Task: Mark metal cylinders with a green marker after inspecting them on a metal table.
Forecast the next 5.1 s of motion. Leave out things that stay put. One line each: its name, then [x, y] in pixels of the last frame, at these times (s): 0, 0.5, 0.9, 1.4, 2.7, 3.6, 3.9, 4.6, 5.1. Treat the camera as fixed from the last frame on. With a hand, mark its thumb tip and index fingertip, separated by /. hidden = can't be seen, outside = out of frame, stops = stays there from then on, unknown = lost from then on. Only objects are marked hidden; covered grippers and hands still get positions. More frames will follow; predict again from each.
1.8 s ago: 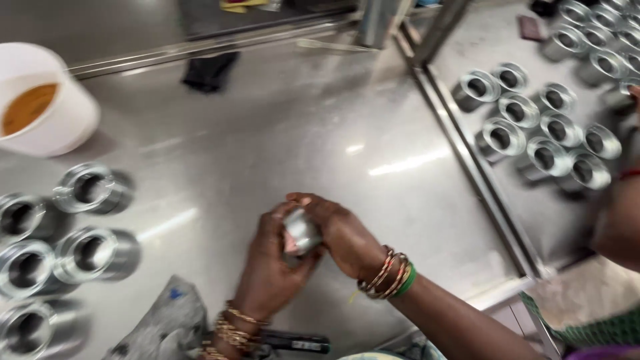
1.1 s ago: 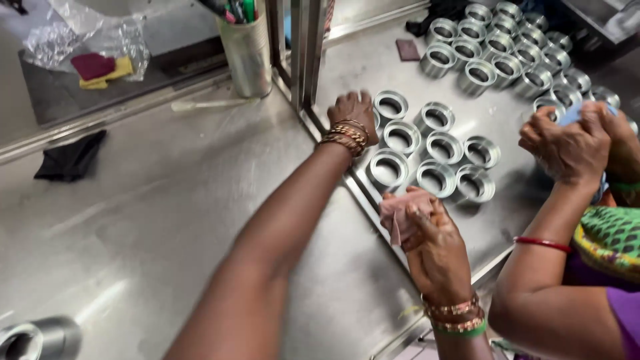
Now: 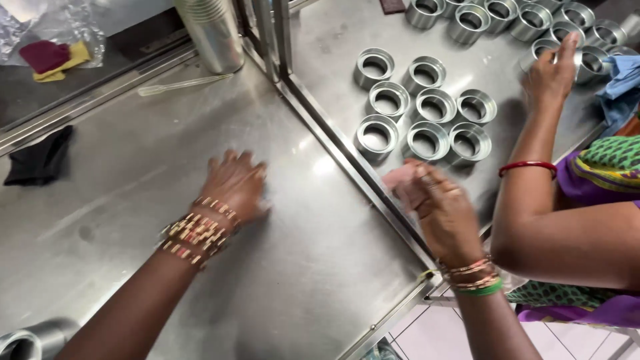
small pink cloth: [404, 183] [405, 154] [345, 199] [361, 113] [416, 152] [467, 166] [448, 151] [407, 118] [398, 112]
hollow steel cylinder: [250, 197] [147, 229] stops
hollow steel cylinder: [377, 136] [389, 163] [363, 194] [149, 167] stops
hollow steel cylinder: [387, 100] [387, 100] [387, 100] [381, 124] [264, 200] [196, 238] stops
hollow steel cylinder: [427, 142] [427, 142] [427, 142] [427, 142] [427, 142] [408, 143] [380, 191] [274, 194] [191, 188]
left hand: [286, 210]/[275, 164] [368, 184]/[389, 139] [378, 216]/[361, 169] [328, 165]/[308, 109] [293, 219]/[284, 169] [410, 163]/[409, 109] [364, 198]/[382, 174] [291, 212]/[277, 167] [353, 165]/[333, 112]
right hand: [420, 173]/[404, 165] [416, 149]/[407, 136] [377, 172]/[355, 169] [381, 93]/[370, 90] [423, 137]/[413, 126] [491, 152]/[484, 137] [399, 162]/[379, 149] [423, 112]/[411, 104] [424, 94]/[399, 108]

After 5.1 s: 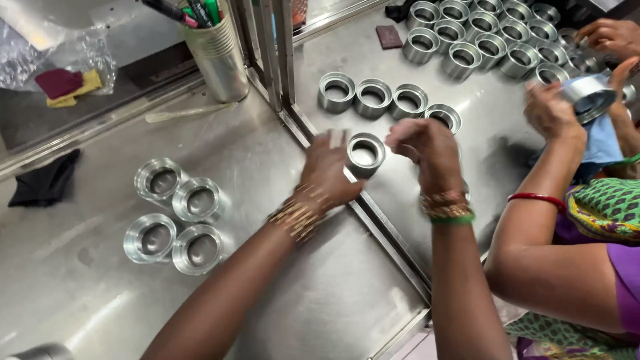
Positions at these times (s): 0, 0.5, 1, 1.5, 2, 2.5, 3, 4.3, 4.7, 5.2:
small pink cloth: [403, 135] [374, 184] [339, 243] [432, 188] [464, 210] [438, 180] [420, 158] [490, 179] [518, 186] [367, 257]
hollow steel cylinder: [365, 154] [409, 209] [359, 230] [249, 191] stops
hollow steel cylinder: [490, 178] [490, 178] [490, 178] [449, 190] [422, 198] [351, 247] [182, 283] stops
hollow steel cylinder: hidden hidden hidden hidden hidden hidden hidden [450, 157] [460, 160] [381, 246]
left hand: [359, 185]/[341, 133] [394, 213]/[419, 181] [370, 253]/[354, 200] [334, 216]/[328, 165] [427, 220]/[429, 170] [365, 263]/[350, 220] [377, 227]/[352, 184] [355, 207]/[357, 180] [474, 182]/[452, 131] [378, 224]/[351, 214]
right hand: [428, 119]/[404, 131] [427, 189]/[417, 179] [376, 209]/[354, 202] [443, 168]/[434, 161] [474, 192]/[472, 177] [369, 222]/[349, 214] [435, 137]/[424, 131] [497, 165]/[481, 169] [522, 173]/[534, 158] [408, 211]/[380, 208]

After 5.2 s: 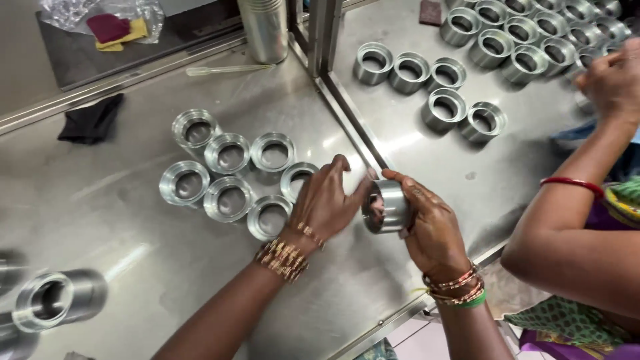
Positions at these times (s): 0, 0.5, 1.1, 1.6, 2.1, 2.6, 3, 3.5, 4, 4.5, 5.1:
small pink cloth: [376, 207] [364, 204] [387, 195] [311, 219] [282, 229] [256, 226] [311, 216] [302, 268] [270, 301] stops
hollow steel cylinder: [58, 299] [58, 299] [58, 299] [58, 299] [58, 299] [58, 299] [58, 299] [58, 299] [58, 299] [46, 315] [54, 304]
hollow steel cylinder: [385, 206] [377, 200] [312, 206] [261, 192] stops
left hand: [380, 190]/[353, 181] [399, 224]/[377, 169] [326, 226]/[309, 174] [320, 219]/[326, 222] [277, 219]/[282, 220] [266, 226]/[282, 238] [267, 237]/[254, 221] [127, 243]/[72, 221] [83, 259]/[20, 242] outside outside
right hand: [411, 177]/[382, 174] [407, 185]/[381, 174] [400, 196]/[389, 158] [325, 222]/[325, 174] [320, 225]/[316, 205] [284, 236]/[283, 224] [332, 203]/[329, 196] [325, 250]/[314, 246] [218, 78]/[212, 52] outside outside/[241, 357]

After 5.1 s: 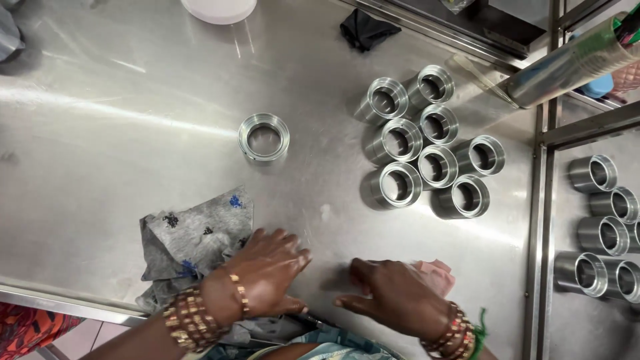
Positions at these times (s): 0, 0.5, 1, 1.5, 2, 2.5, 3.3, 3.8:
black marker with green end: [346, 257] [384, 241] [533, 239] [444, 192] [446, 115] [465, 80] [577, 133] [467, 92]
green marker cap: hidden hidden [334, 261] [352, 230] [341, 194] [333, 191] [424, 84] [375, 37]
left hand: [295, 297]/[303, 256] [351, 252]/[350, 227] [363, 283]/[353, 265] [376, 245]/[358, 233] [368, 198]/[356, 199] [357, 191]/[344, 194] [428, 86]/[432, 80] [391, 45]/[389, 30]
right hand: [340, 306]/[355, 289] [389, 272]/[378, 250] [529, 227]/[506, 218] [429, 206]/[439, 180] [433, 122]/[443, 98] [475, 65]/[464, 75] [607, 126]/[585, 129] [481, 76]/[467, 90]

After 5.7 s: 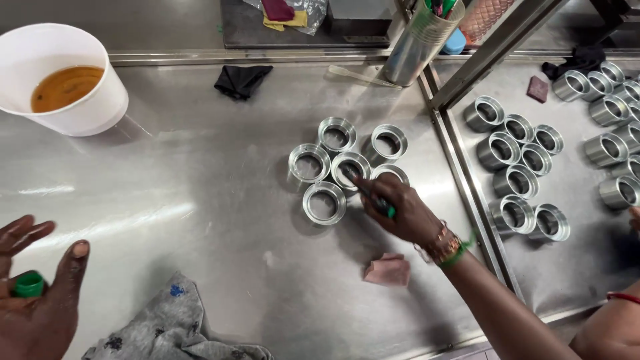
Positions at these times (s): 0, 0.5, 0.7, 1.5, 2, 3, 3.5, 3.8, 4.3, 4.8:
small pink cloth: [387, 270] [387, 270] [387, 270] [387, 270] [387, 270] [387, 270] [387, 270] [387, 270] [349, 245] [435, 230]
black marker with green end: [370, 194] [424, 174] [414, 188] [381, 227] [357, 240] [303, 231] [57, 271] [163, 246] [322, 357] [371, 295]
green marker cap: [28, 285] [48, 275] [88, 254] [288, 257] hidden hidden [87, 300] [149, 291] hidden hidden
hollow steel cylinder: [309, 164] [309, 164] [309, 164] [309, 164] [309, 164] [136, 191] outside hidden hidden hidden
hollow steel cylinder: [337, 135] [337, 135] [337, 135] [337, 135] [337, 135] [166, 148] outside hidden hidden hidden
hollow steel cylinder: [387, 143] [387, 143] [387, 143] [387, 143] [387, 143] [219, 159] outside hidden hidden hidden
hollow steel cylinder: [324, 203] [324, 203] [324, 203] [324, 203] [324, 203] [222, 232] outside hidden hidden hidden
hollow steel cylinder: [350, 170] [350, 170] [350, 170] [350, 170] [350, 170] [195, 199] outside hidden hidden hidden
hollow steel cylinder: [390, 180] [390, 180] [390, 180] [390, 180] [390, 180] [251, 190] [12, 246] hidden hidden hidden
left hand: [81, 248]/[26, 228] [97, 239]/[63, 227] [133, 224]/[100, 204] [247, 238]/[312, 195] [308, 239]/[332, 216] [304, 246]/[299, 210] [108, 275]/[85, 248] [179, 262]/[173, 253] [276, 346]/[281, 337] [393, 240]/[384, 215]
right hand: [362, 197]/[356, 168] [409, 193]/[402, 167] [406, 200]/[400, 172] [385, 218]/[368, 212] [352, 241]/[339, 230] [204, 127]/[197, 122] [43, 159]/[48, 158] [300, 161]/[295, 149] [349, 257]/[354, 238] [436, 224]/[434, 222]

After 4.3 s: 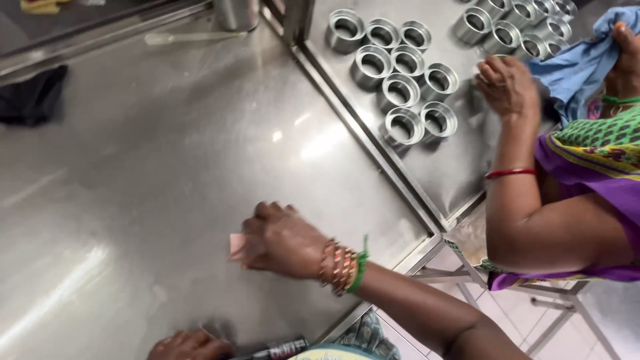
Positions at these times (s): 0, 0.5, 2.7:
small pink cloth: [241, 247] [327, 198] [330, 206]
black marker with green end: [268, 352] [268, 298] [268, 298]
left hand: outside/[225, 347] [281, 228]/[270, 201] [257, 314]/[255, 312]
right hand: [244, 260]/[247, 236] [324, 193]/[326, 189] [376, 73]/[356, 43]

